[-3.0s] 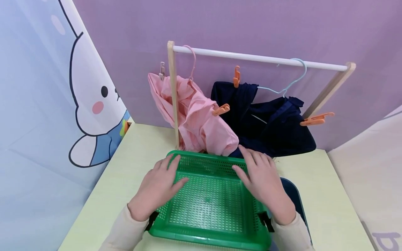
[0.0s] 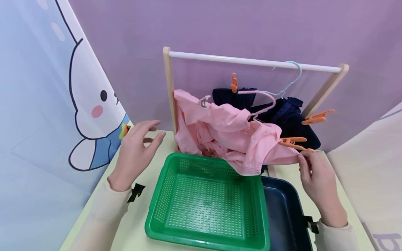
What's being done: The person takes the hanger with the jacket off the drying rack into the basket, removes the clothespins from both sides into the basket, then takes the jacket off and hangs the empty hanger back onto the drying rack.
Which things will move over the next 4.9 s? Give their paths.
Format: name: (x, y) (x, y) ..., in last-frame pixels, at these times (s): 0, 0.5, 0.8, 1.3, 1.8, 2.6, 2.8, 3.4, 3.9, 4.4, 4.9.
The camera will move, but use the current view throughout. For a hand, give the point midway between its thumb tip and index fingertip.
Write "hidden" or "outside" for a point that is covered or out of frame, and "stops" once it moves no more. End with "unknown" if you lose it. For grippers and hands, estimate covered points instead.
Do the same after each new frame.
pink jacket: (226, 132) (222, 141) (223, 144) (209, 156) (203, 168) (204, 170) stops
pink wire hanger: (252, 117) (237, 132) (238, 144) (224, 156) (214, 177) stops
orange clothespin: (293, 143) (290, 156) (288, 160) (273, 168) (257, 188) (253, 186) (254, 186) (254, 185) (255, 185) (270, 181) (280, 186)
pale beige clothespin: (205, 101) (192, 128) (190, 136) (173, 158) (167, 183) (170, 182) stops
left hand: (161, 130) (168, 124) (169, 129) (153, 162) (149, 192) stops
right hand: (299, 156) (299, 163) (299, 167) (286, 181) (271, 203) (264, 202) (263, 192) (254, 186) (256, 186) (272, 182) (280, 187)

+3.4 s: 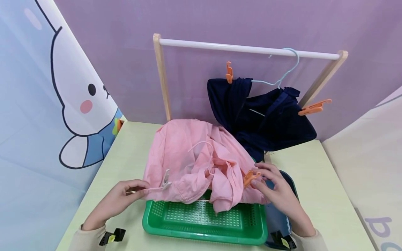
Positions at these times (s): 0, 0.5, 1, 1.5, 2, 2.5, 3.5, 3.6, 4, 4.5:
pink jacket: (201, 165) (201, 164) (202, 165) (202, 165) (202, 165) (202, 165) (201, 165) (201, 165) (201, 156) (202, 155)
pink wire hanger: (210, 171) (210, 170) (210, 170) (210, 170) (210, 170) (210, 171) (209, 169) (209, 169) (212, 155) (211, 160)
orange clothespin: (251, 178) (252, 179) (268, 174) (277, 178) (275, 182) hidden hidden hidden hidden hidden
right hand: (251, 179) (253, 179) (269, 174) (277, 178) (274, 183) (274, 183) (232, 182) (218, 183) (176, 179) (164, 179)

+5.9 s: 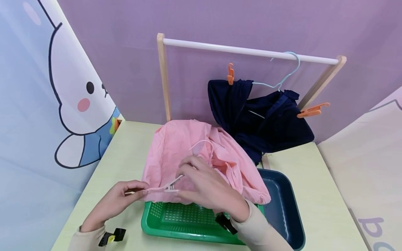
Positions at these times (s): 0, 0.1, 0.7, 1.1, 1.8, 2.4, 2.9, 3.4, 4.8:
pink jacket: (202, 155) (202, 155) (200, 164) stops
pink wire hanger: (212, 160) (212, 158) (210, 170) (209, 169) (209, 169) stops
pale beige clothespin: (173, 185) (177, 185) (232, 176) (274, 174) (277, 192) (274, 207) (274, 207) hidden hidden
left hand: (147, 192) (147, 192) (147, 192) (147, 191) (147, 191) (147, 191) (147, 191) (146, 191) (159, 187)
right hand: (175, 187) (179, 187) (236, 179) (276, 176) (275, 195) (275, 196) (269, 188) (253, 193) (250, 191)

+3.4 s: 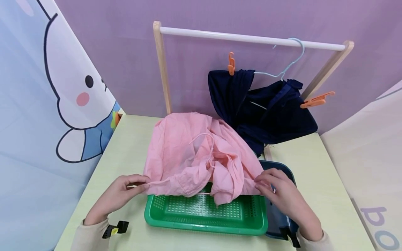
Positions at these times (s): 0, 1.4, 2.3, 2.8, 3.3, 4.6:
pink wire hanger: (211, 162) (211, 160) (212, 155) (210, 156) (206, 157) (199, 159)
left hand: (148, 185) (161, 181) (183, 169) (185, 167) (182, 167) (174, 162)
right hand: (255, 186) (252, 184) (254, 181) (249, 184) (240, 173) (237, 176)

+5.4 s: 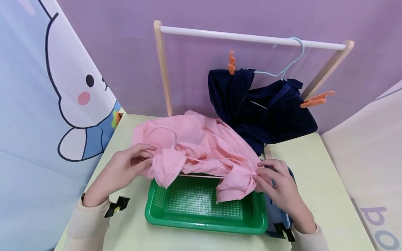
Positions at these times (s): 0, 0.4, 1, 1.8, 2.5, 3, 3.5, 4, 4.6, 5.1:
pink jacket: (201, 150) (201, 150) (202, 153) (203, 155) (201, 155) (205, 157) (205, 159) (204, 160) (201, 162) (201, 162)
pink wire hanger: (176, 153) (170, 148) (174, 150) (204, 158) (223, 158) (246, 163) (266, 169) (295, 165) (299, 149) (275, 129)
left hand: (153, 157) (148, 155) (152, 155) (176, 163) (192, 165) (207, 168) (194, 167) (168, 171) (146, 188) (147, 196)
right hand: (254, 178) (259, 179) (249, 193) (239, 172) (230, 165) (256, 165) (281, 165) (312, 158) (320, 146) (291, 126)

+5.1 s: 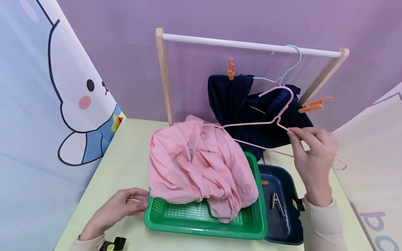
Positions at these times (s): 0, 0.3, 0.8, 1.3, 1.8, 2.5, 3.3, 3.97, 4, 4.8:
pink jacket: (202, 166) (202, 166) (202, 166) (202, 166) (202, 166) (202, 166) (202, 166) (196, 168) stops
pink wire hanger: (274, 133) (258, 120) (234, 101) (215, 85) (198, 83) (196, 88) (191, 89) stops
right hand: (290, 131) (273, 118) (248, 98) (227, 81) (211, 78) (210, 87) (229, 153) (186, 145) (184, 145) (165, 145)

